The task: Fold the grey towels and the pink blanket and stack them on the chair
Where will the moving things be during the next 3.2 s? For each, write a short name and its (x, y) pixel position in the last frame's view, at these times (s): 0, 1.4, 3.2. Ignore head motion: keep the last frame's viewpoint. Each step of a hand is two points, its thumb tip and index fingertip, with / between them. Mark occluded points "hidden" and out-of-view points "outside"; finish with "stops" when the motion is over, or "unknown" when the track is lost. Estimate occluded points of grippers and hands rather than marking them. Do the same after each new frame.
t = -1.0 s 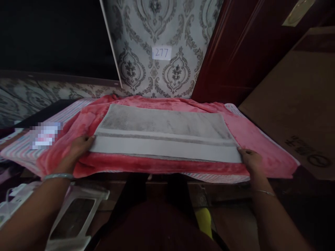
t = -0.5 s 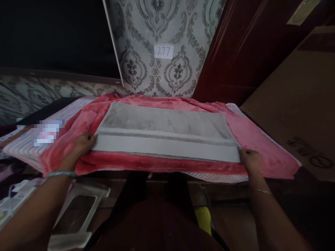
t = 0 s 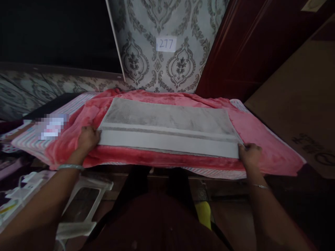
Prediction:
left hand: (99, 130)/(95, 133) (164, 139)/(166, 129) (121, 106)/(121, 102)

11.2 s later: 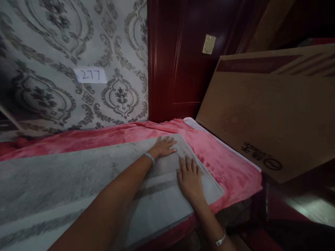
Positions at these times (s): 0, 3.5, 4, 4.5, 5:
grey striped towel: (105, 185) (76, 223) (132, 199) (132, 194) (142, 188)
left hand: (177, 151)/(177, 143) outside (100, 188)/(111, 175) (39, 204)/(49, 190) (61, 215)/(72, 196)
right hand: (179, 170)/(181, 158) (181, 175)/(183, 163) (134, 173)/(136, 167) (117, 181)/(119, 164) (138, 176)/(135, 162)

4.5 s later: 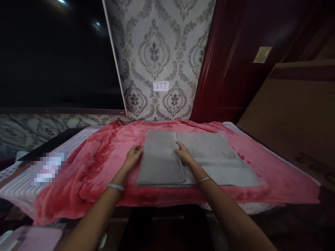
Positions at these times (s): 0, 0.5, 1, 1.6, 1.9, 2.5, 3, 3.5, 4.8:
grey striped towel: (188, 158) (193, 158) (192, 157) (193, 157) (192, 158) (193, 159) (189, 153) (169, 160) (172, 163)
left hand: (143, 149)/(142, 146) (150, 158)/(151, 152) (153, 162)/(156, 155) (157, 167)/(155, 154) (155, 165)/(153, 153) (155, 174)/(151, 158) (146, 158)/(147, 144) (120, 168)/(123, 162) (148, 144)/(145, 138)
right hand: (175, 151)/(174, 142) (186, 153)/(183, 145) (188, 152)/(185, 144) (188, 156)/(188, 147) (180, 150)/(176, 144) (153, 147)/(154, 142) (152, 126)/(152, 123) (141, 146)/(140, 141) (153, 143)/(158, 136)

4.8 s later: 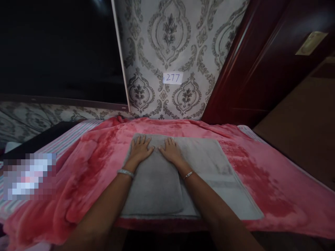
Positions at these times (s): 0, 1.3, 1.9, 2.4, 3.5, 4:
grey striped towel: (181, 172) (180, 169) (159, 172) (163, 173) (158, 172) (158, 172)
left hand: (153, 147)/(149, 139) (175, 169)/(176, 156) (151, 151)/(154, 153) (151, 164)/(153, 158) (153, 153)/(154, 145) (161, 149)/(158, 140)
right hand: (159, 146)/(164, 138) (223, 159)/(216, 150) (168, 155)/(167, 149) (194, 162)/(192, 158) (150, 196)/(146, 176) (152, 184)/(148, 170)

